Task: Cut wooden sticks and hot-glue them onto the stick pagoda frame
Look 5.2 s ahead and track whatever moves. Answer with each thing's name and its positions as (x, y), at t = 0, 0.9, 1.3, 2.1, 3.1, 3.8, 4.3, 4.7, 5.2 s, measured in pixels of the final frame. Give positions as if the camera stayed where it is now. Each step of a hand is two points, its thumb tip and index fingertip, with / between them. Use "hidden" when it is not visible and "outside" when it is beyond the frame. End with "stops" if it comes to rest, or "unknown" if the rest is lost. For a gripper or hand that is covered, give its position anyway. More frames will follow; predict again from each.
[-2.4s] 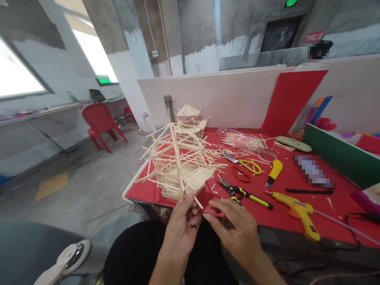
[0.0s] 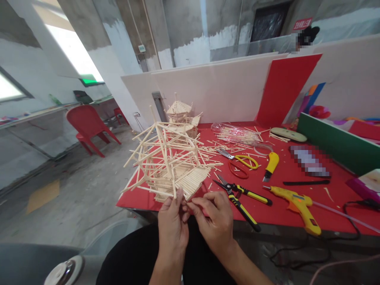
short wooden stick: (187, 201) (187, 198) (187, 195) (186, 194) (186, 195) (180, 198) (184, 209) (189, 220) (190, 221)
left hand: (183, 190)/(181, 197) (187, 189)/(182, 200) (187, 189)/(182, 198) (186, 189)/(182, 197) (186, 190)/(184, 197) (171, 187)/(175, 190) (175, 189)/(179, 193) (188, 191)/(189, 206) (187, 190)/(191, 205)
right hand: (194, 204)/(192, 201) (191, 203)/(187, 201) (190, 196)/(188, 199) (188, 195)/(185, 200) (191, 198)/(186, 200) (189, 200)/(185, 202) (189, 198)/(188, 201) (203, 197)/(207, 201) (202, 200)/(207, 201)

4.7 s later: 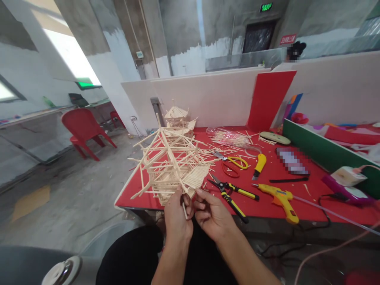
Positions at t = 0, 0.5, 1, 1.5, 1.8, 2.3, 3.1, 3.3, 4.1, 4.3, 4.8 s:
short wooden stick: (185, 211) (185, 212) (185, 212) (186, 224) (190, 234) (199, 215) (196, 197) (194, 194) stops
left hand: (184, 186)/(185, 199) (183, 185)/(186, 199) (184, 186)/(186, 199) (173, 195)/(182, 200) (183, 205)/(189, 205) (187, 204)/(195, 203) (194, 192)/(193, 197) (192, 190)/(191, 195) (194, 188)/(190, 193) stops
right hand: (197, 191)/(201, 196) (196, 193)/(200, 195) (195, 192)/(196, 194) (195, 228)/(187, 221) (197, 232)/(187, 230) (202, 213)/(198, 213) (203, 203)/(200, 201) (200, 199)/(196, 197) (200, 195)/(197, 194) (200, 196)/(198, 194) (202, 197)/(200, 196)

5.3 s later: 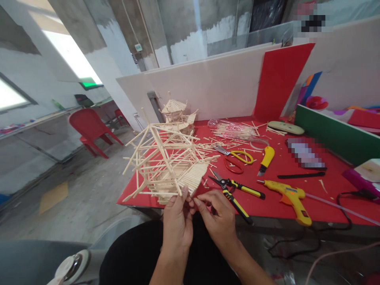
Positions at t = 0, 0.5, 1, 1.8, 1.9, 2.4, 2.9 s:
right hand: (199, 201)/(197, 201) (200, 202)/(198, 201) (196, 195)/(192, 190) stops

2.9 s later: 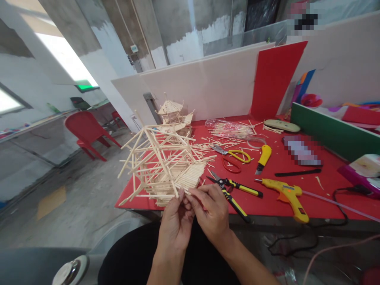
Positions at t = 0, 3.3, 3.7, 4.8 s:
yellow hot glue gun: (289, 192) hidden (301, 180) (263, 176)

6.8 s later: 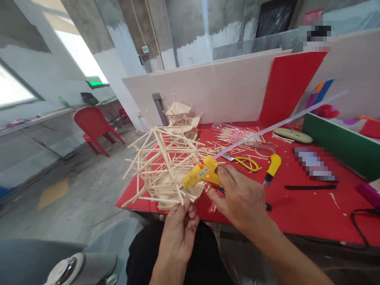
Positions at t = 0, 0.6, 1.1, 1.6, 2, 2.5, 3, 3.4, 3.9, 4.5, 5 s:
yellow hot glue gun: (204, 173) (204, 173) (208, 174) (212, 177) (218, 179) (222, 181) (225, 180) (224, 181) stops
right hand: (213, 183)/(216, 168) (216, 183)/(217, 168) (220, 184)/(220, 169) (225, 187)/(225, 172) (231, 189)/(230, 174) (236, 191)/(235, 176) (231, 193)/(237, 178) (228, 194)/(236, 178) (230, 197)/(236, 182) stops

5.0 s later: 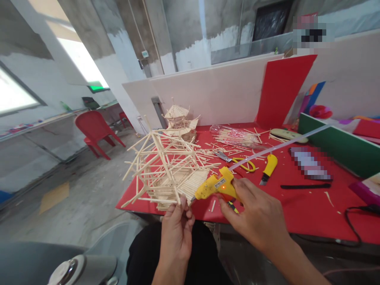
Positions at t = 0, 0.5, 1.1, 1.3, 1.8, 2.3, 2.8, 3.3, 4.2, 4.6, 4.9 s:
yellow hot glue gun: (218, 184) (221, 184) (218, 185) (217, 185) (218, 186) (218, 186) (220, 186) (220, 187) (220, 189) (221, 189) (245, 188)
left hand: (186, 197)/(183, 205) (186, 197)/(183, 202) (187, 198)/(180, 202) (187, 197)/(181, 200) (187, 198)/(181, 201) (184, 198)/(180, 198) (187, 196)/(181, 196) stops
right hand: (225, 196)/(231, 180) (225, 195)/(232, 180) (223, 197)/(229, 181) (223, 197)/(229, 180) (225, 197)/(230, 181) (225, 197)/(230, 180) (227, 196)/(231, 182) (228, 197)/(231, 184) (229, 199)/(230, 187) (229, 199)/(232, 188) (244, 201)/(254, 192)

